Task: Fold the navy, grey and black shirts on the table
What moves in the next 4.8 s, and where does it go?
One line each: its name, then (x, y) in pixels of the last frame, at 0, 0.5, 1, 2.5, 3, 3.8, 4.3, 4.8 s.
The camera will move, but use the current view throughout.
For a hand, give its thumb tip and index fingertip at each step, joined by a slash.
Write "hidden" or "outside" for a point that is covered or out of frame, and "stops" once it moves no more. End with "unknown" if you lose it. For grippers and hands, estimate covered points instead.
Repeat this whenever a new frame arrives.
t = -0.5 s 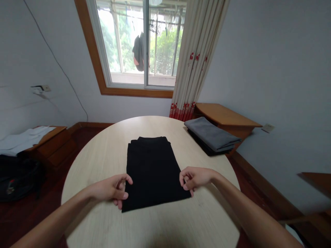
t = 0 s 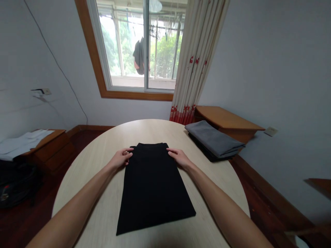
black shirt: (153, 187) (153, 187) (153, 188) (151, 165) (150, 157) (152, 160) (147, 175) (149, 188)
left hand: (137, 153)/(135, 150) (136, 153)/(133, 147) (146, 162)/(147, 154) (122, 171)/(128, 172) (135, 162)/(130, 151) (147, 163)/(144, 153) (130, 153)/(124, 153) (150, 161)/(146, 155)
right hand: (167, 152)/(165, 149) (170, 155)/(166, 148) (157, 163)/(154, 153) (181, 166)/(174, 165) (167, 156)/(168, 148) (158, 158)/(158, 148) (155, 193)/(161, 179) (163, 167)/(164, 156)

